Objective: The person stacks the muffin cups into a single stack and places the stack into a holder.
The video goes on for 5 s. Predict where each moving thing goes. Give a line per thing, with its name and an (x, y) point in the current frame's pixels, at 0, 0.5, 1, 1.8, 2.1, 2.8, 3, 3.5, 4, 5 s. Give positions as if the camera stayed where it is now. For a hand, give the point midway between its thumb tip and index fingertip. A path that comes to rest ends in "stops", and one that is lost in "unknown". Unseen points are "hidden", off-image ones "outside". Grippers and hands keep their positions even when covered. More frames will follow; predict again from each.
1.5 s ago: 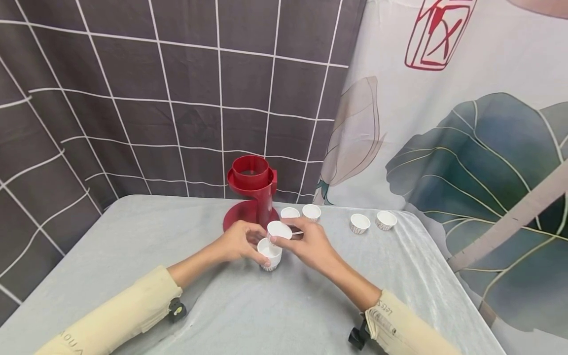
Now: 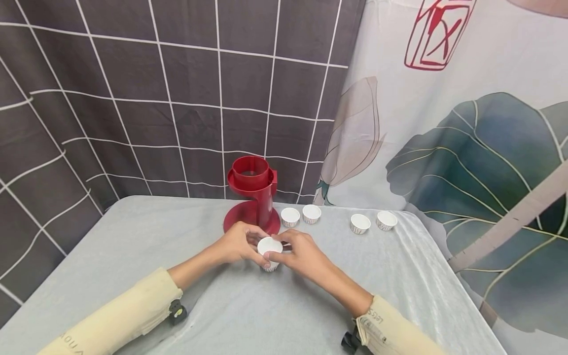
right hand: (271, 251) (269, 254) (270, 251) (297, 237) (305, 233) (330, 224) (338, 221) (352, 217) (364, 216) (363, 221)

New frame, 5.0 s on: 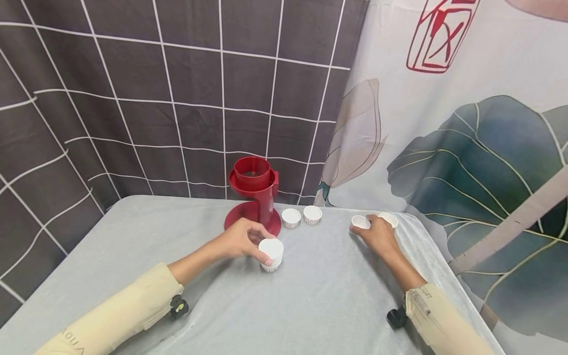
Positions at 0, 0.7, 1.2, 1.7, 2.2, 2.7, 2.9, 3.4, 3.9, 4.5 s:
white paper muffin cup: (360, 224) (354, 224) (343, 227) (330, 232) (320, 232) (310, 230) (305, 230) (293, 230) (279, 235) (271, 246)
right hand: (364, 222) (356, 223) (345, 226) (332, 230) (321, 231) (311, 229) (306, 229) (292, 228) (278, 235) (270, 248)

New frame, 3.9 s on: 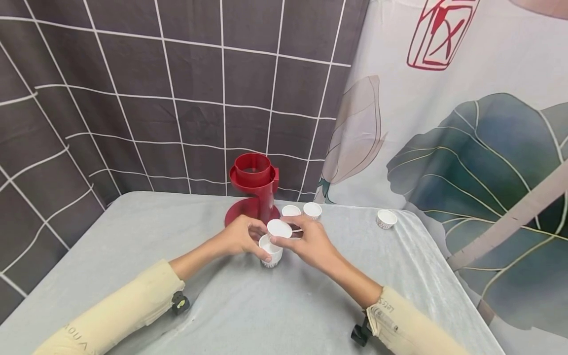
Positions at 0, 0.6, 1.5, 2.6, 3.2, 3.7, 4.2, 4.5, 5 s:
white paper muffin cup: (280, 231) (271, 242) stops
right hand: (278, 231) (270, 244) (273, 246) (282, 243) (306, 235) (314, 234) (322, 230) (331, 225) (342, 220)

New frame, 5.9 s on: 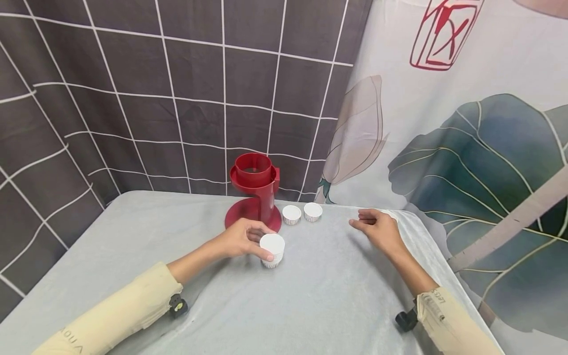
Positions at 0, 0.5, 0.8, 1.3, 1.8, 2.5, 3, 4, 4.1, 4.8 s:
white paper muffin cup: (388, 219) (388, 219) (388, 219) (388, 219) (388, 219) (388, 218) (384, 218) (370, 219) (367, 220) (353, 218)
right hand: (358, 217) (369, 213) (374, 211) (384, 211) (393, 211) (394, 215) (392, 217) (373, 216) (370, 217) (355, 215)

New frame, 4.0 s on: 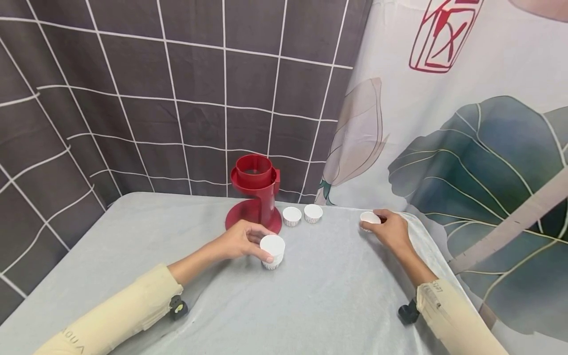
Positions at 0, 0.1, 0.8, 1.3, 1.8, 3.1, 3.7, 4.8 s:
white paper muffin cup: (370, 220) (367, 221) (354, 220) (344, 219) (332, 218) (305, 220) (286, 228) (273, 243)
right hand: (373, 218) (370, 218) (355, 217) (346, 216) (333, 216) (304, 218) (284, 227) (272, 245)

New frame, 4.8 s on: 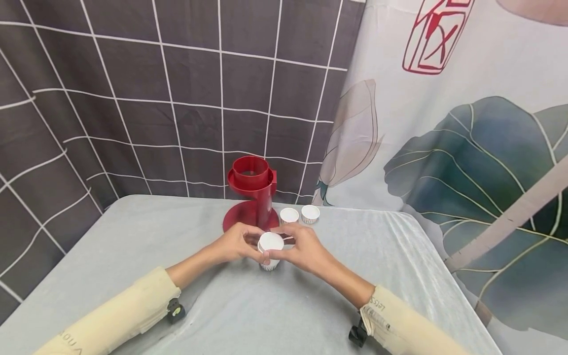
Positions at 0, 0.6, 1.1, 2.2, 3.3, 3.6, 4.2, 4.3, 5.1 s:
right hand: (269, 245) (273, 248) (274, 251) (275, 247) (302, 226) (305, 222) (313, 215) stops

